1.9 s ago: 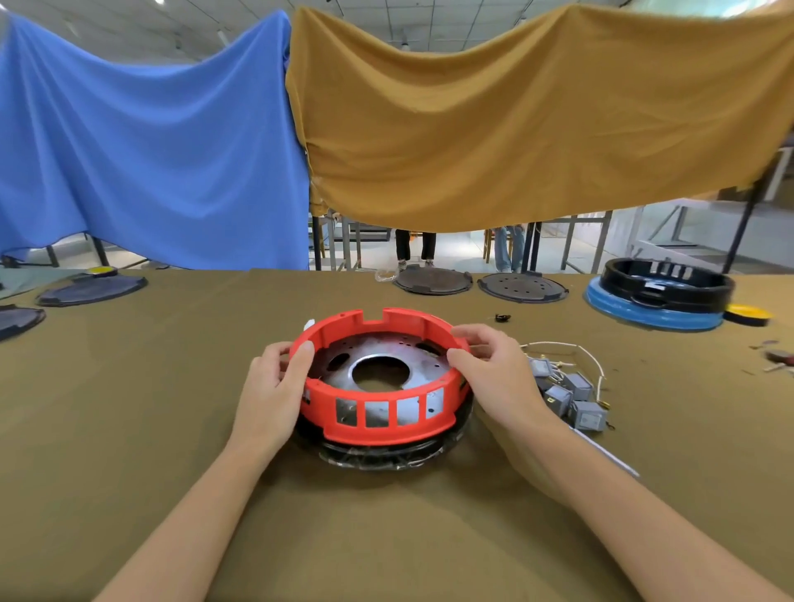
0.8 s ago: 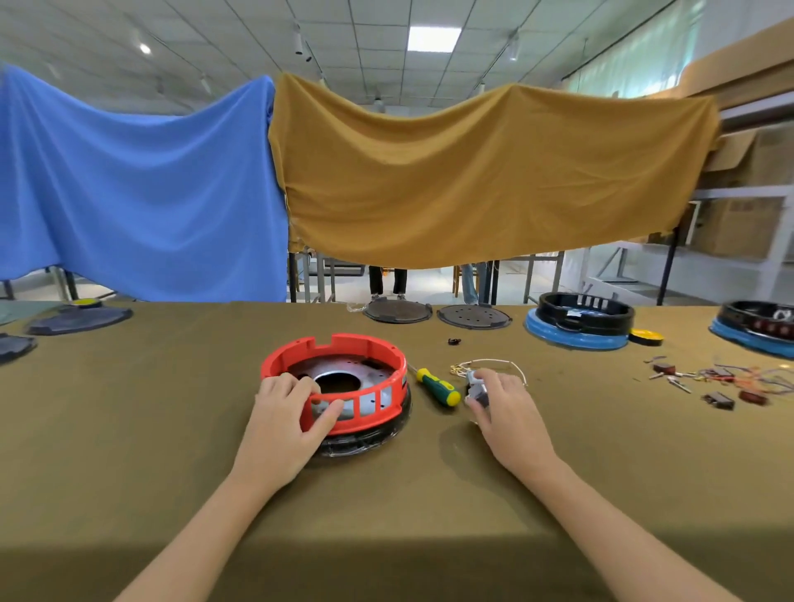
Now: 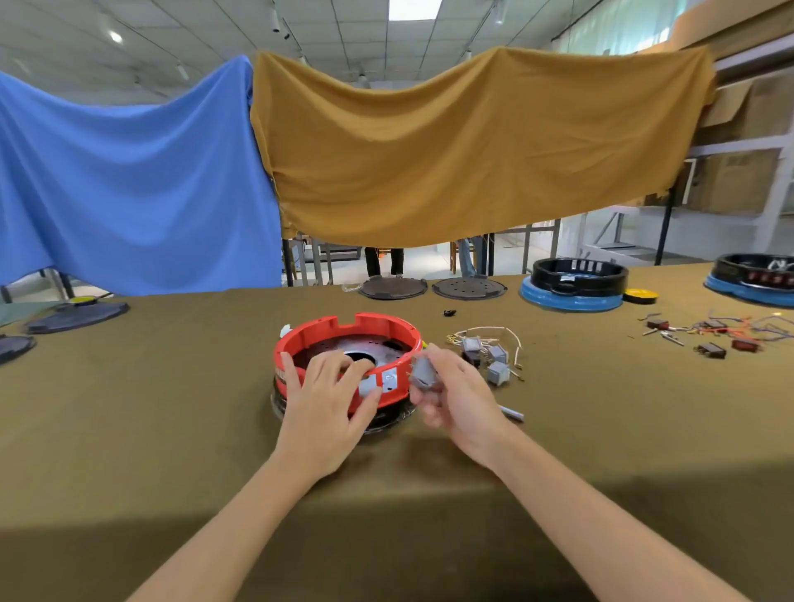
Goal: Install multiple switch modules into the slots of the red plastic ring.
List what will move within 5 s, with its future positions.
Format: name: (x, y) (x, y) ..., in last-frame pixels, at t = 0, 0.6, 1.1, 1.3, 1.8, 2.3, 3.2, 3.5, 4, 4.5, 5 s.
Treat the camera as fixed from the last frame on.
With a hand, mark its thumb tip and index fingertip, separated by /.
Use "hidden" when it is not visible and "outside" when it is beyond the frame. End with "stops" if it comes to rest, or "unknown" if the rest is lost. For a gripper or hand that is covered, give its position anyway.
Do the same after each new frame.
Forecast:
gray switch module: (424, 372) (421, 386) (400, 399) (392, 389) (388, 382) (392, 388) (394, 392) (390, 395) (391, 393) (390, 398) (385, 399)
left hand: (369, 386)/(367, 374) (372, 392)/(365, 383) (401, 410)/(395, 376) (389, 396)/(387, 368) (377, 391)/(378, 366) (383, 393)/(383, 371) (359, 387)/(369, 379) (370, 391)/(372, 377) (381, 393)/(378, 378) (381, 391)/(374, 382) (375, 382)/(369, 385)
right hand: (429, 347)/(414, 373) (428, 354)/(408, 386) (403, 370)/(386, 391) (392, 391)/(391, 385) (395, 389)/(392, 379) (398, 384)/(397, 392) (401, 392)/(403, 393) (400, 397)/(402, 397) (397, 391)/(406, 393) (395, 386)/(397, 367) (392, 383)/(393, 375)

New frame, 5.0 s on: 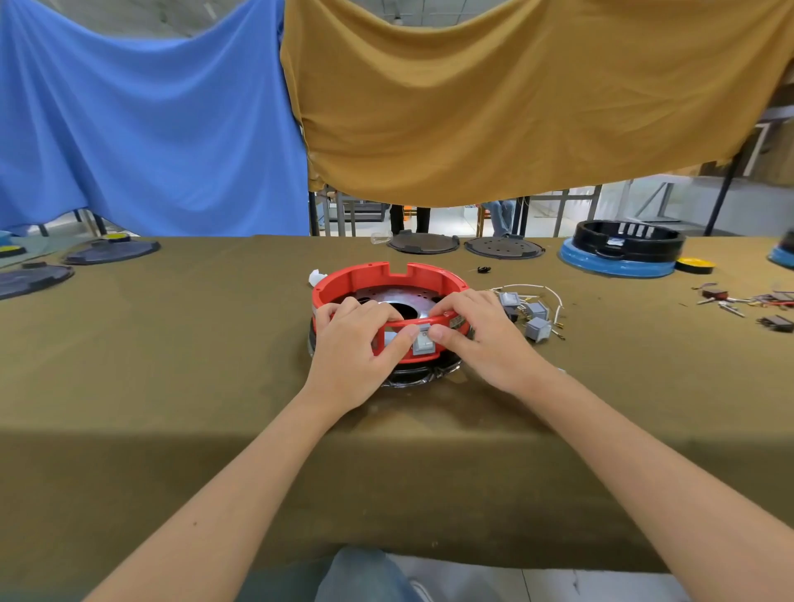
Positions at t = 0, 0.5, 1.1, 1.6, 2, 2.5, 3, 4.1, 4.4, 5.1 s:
gray switch module: (422, 341) (422, 341) (421, 342) (421, 342) (419, 340) (418, 338) (419, 338) (418, 339) (423, 333) (432, 328)
gray switch module: (537, 329) (537, 329) (537, 329) (537, 329) (537, 329) (537, 329) (537, 329) (537, 329) (526, 319) (498, 296)
left hand: (413, 322)/(405, 326) (412, 320)/(405, 327) (414, 321)/(408, 326) (413, 320)/(406, 326) (410, 319)/(405, 327) (403, 338)/(405, 317) (409, 347)/(410, 319) (409, 325)/(401, 317) (412, 326)/(398, 319) (389, 329)/(396, 317)
right hand: (429, 327)/(429, 319) (425, 324)/(430, 323) (424, 326)/(430, 325) (422, 328)/(431, 325) (419, 325)/(434, 326) (428, 337)/(431, 327) (428, 349)/(429, 325) (422, 324)/(429, 322) (517, 312)/(522, 287) (498, 298)/(487, 286)

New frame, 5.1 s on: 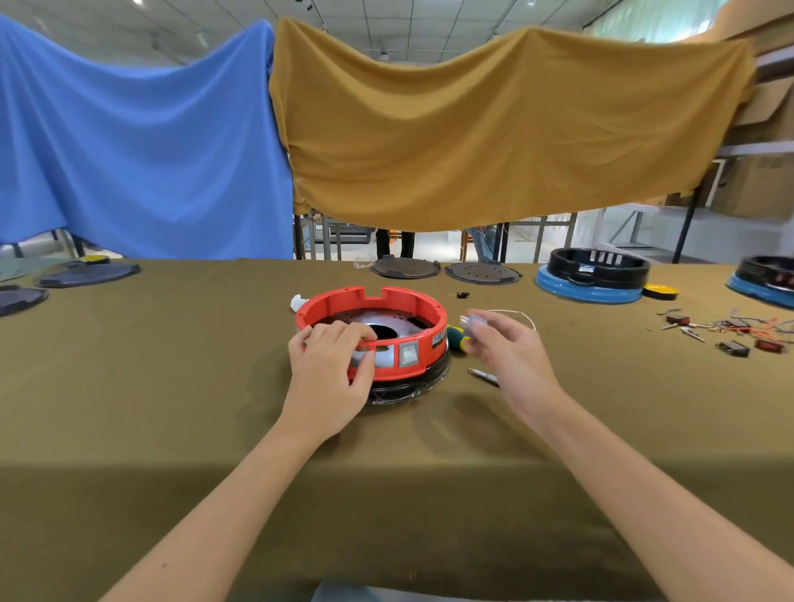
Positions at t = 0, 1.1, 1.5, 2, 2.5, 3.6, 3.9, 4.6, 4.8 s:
gray switch module: (471, 324) (414, 351) (404, 350) (401, 365) (402, 363) (397, 367) stops
left hand: (367, 356)/(373, 344) (374, 356)/(379, 339) (393, 358)/(391, 345) (368, 343)/(383, 340) (376, 346)/(387, 346) (391, 355)/(387, 350) stops
right hand: (471, 325)/(462, 314) (425, 350)/(406, 332) (403, 362)/(406, 336) (403, 361)/(413, 352) (394, 369)/(412, 358) (404, 354)/(394, 334) (410, 352)/(400, 337) stops

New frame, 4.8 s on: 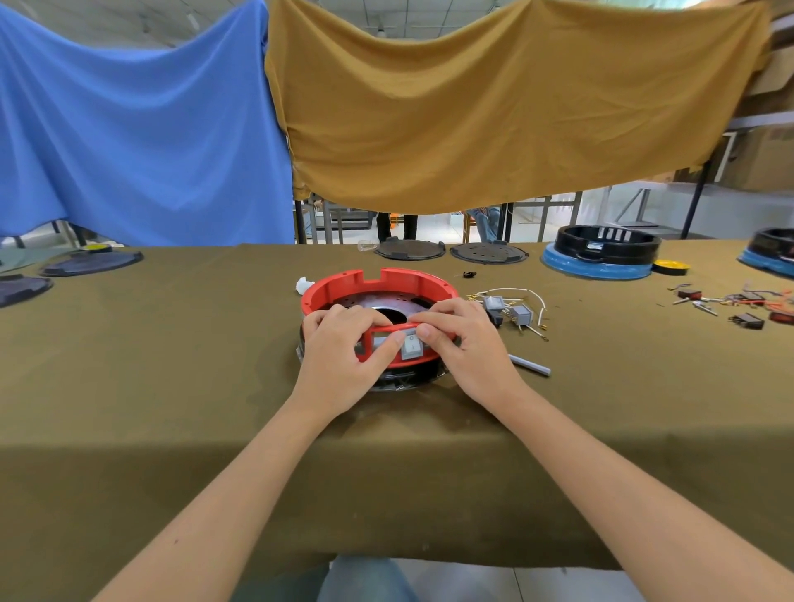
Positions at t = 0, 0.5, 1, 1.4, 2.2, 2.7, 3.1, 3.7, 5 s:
left hand: (400, 329)/(395, 329) (399, 327)/(394, 328) (398, 326)/(394, 328) (401, 325)/(394, 329) (399, 324)/(398, 326) (400, 322)/(398, 326) (392, 343)/(397, 324) (402, 340)/(400, 321) (393, 327)/(398, 322)
right hand: (421, 324)/(410, 314) (420, 324)/(411, 315) (418, 323)/(408, 315) (416, 322)/(407, 316) (416, 324)/(406, 312) (415, 320)/(407, 315) (420, 335)/(408, 313) (417, 337)/(408, 317) (472, 308)/(458, 288)

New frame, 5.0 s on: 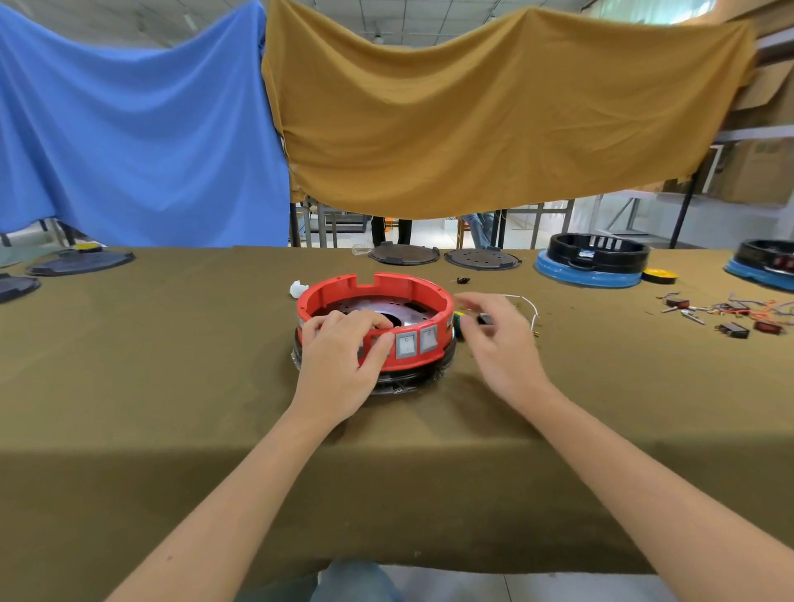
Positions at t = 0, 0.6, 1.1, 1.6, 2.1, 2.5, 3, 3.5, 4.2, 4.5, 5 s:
gray switch module: (406, 345) (413, 341) (414, 339) (419, 337) (421, 335) hidden hidden hidden hidden hidden hidden
gray switch module: hidden (514, 320) (469, 310) (441, 333) (440, 336) (425, 336) (413, 341) (416, 332) (413, 327) (419, 328) (418, 331)
left hand: (388, 332)/(393, 327) (375, 345)/(389, 327) (373, 342)/(384, 321) (378, 340)/(386, 322) (392, 338)/(391, 325) (401, 341)/(401, 338) (396, 343)/(399, 336) (396, 353)/(405, 324) (397, 340)/(399, 323) (389, 334)/(390, 310) (384, 328)/(385, 331)
right hand: (466, 314)/(453, 295) (516, 334)/(499, 306) (443, 308)/(453, 296) (447, 316)/(424, 321) (443, 332)/(420, 328) (412, 344)/(416, 323) (405, 356)/(405, 326) (418, 333)/(410, 327) (415, 334)/(410, 309) (413, 344)/(414, 306) (405, 343)/(411, 316)

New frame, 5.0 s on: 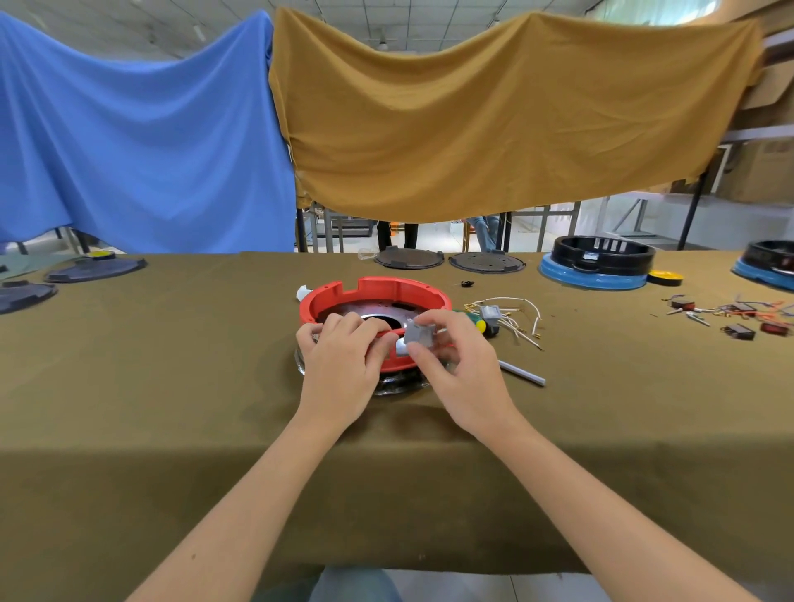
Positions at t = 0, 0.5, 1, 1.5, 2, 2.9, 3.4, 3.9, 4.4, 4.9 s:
gray switch module: (419, 334) (422, 334) (429, 332) (414, 346) (412, 352) (409, 354) stops
left hand: (387, 331)/(389, 335) (387, 333)/(393, 333) (385, 335)/(391, 331) (386, 335)/(392, 330) (392, 340)/(399, 335) (398, 341)/(399, 336) (398, 339)/(397, 334) (398, 340)/(396, 334) (394, 337)/(393, 339) (391, 350)/(395, 332)
right hand: (408, 345)/(414, 320) (423, 333)/(416, 319) (439, 334)/(422, 314) (408, 352)/(414, 334) (398, 360)/(408, 340) (470, 316)/(450, 294) (422, 340)/(407, 326) (420, 337)/(404, 325) (416, 334)/(406, 324) (419, 345)/(403, 326)

